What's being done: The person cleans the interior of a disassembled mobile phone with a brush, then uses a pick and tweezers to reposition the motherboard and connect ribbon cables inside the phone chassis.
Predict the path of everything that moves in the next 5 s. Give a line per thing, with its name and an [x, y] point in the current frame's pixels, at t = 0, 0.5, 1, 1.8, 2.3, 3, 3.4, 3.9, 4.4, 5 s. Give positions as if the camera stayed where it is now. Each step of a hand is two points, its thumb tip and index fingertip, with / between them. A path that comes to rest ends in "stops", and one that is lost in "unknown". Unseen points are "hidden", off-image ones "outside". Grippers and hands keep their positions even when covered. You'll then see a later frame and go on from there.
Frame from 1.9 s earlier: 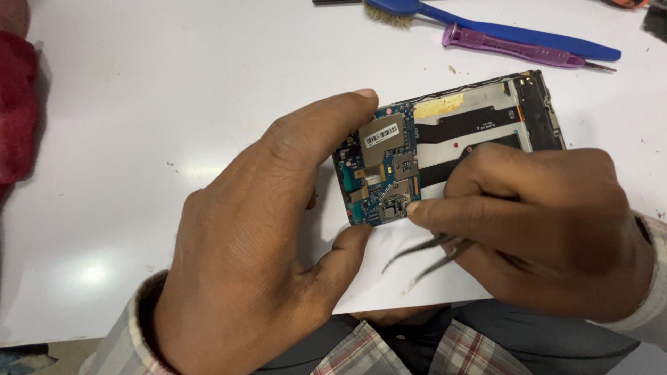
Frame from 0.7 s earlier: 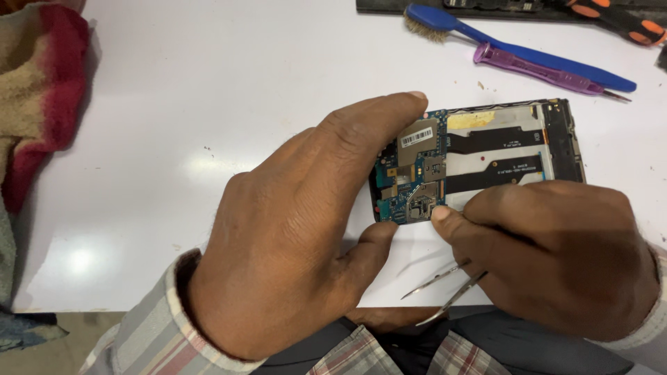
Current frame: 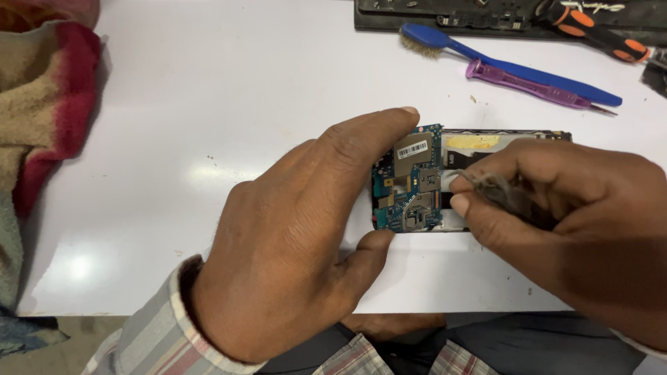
curved metal tweezers: [505, 196] [472, 192] [506, 192] [482, 278] [459, 295] stops
blue phone motherboard: [410, 181] [405, 182] [404, 182] [406, 185] [398, 185] [395, 185] [396, 185] [393, 189] stops
left hand: [381, 236]/[405, 112] [385, 239]/[398, 110] [384, 249]/[379, 110] [389, 253]/[376, 115] [396, 250]/[378, 114] [391, 251]/[371, 109] [390, 253]/[368, 112] [389, 257]/[372, 118] [393, 251]/[381, 123] [393, 250]/[384, 125]
right hand: [461, 213]/[464, 199] [453, 224]/[468, 227] [477, 245]/[474, 165] [475, 284]/[444, 239] [460, 302]/[434, 244] [459, 299]/[434, 244] [455, 298]/[434, 243] [454, 302]/[435, 244] [452, 301]/[440, 244] [447, 297]/[440, 244]

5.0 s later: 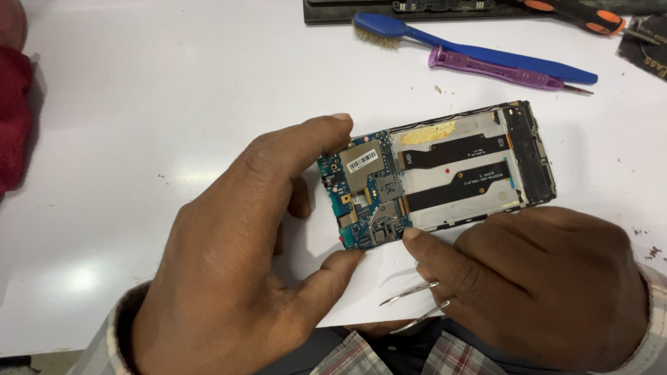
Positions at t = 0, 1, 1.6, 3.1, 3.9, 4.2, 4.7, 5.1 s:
curved metal tweezers: [442, 293] [462, 277] [464, 257] [460, 203] [455, 204] [475, 207] [449, 294] [450, 295]
open phone chassis with black ribbon cables: [441, 173] [443, 181] [442, 181] [436, 181] [438, 184] [423, 193] [443, 187] [443, 185]
left hand: [363, 253]/[339, 124] [365, 257]/[349, 128] [361, 260]/[353, 130] [359, 258]/[361, 139] [357, 257]/[358, 138] [353, 258]/[358, 135] [359, 254]/[356, 137] [362, 249]/[358, 142]
right hand: [431, 292]/[417, 241] [445, 268]/[436, 232] [437, 264]/[435, 230] [431, 238]/[443, 221] [425, 231]/[438, 227] [446, 237]/[456, 221] [446, 296]/[423, 241] [453, 290]/[423, 243]

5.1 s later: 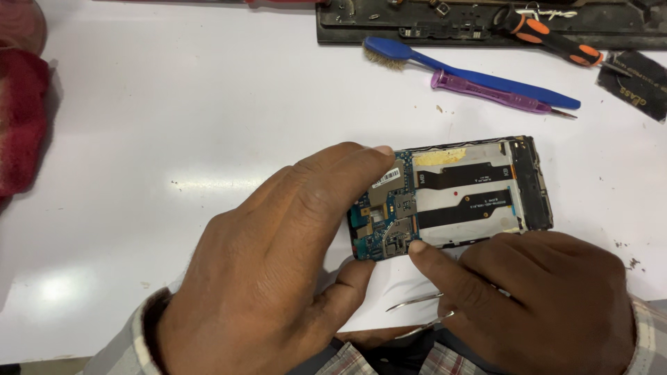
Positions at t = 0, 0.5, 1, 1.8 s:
curved metal tweezers: [448, 302] [448, 305] [449, 309] [472, 294]
right hand: [450, 297]/[424, 252] [445, 312]/[421, 251] [437, 323]/[423, 258] [461, 291]/[445, 240]

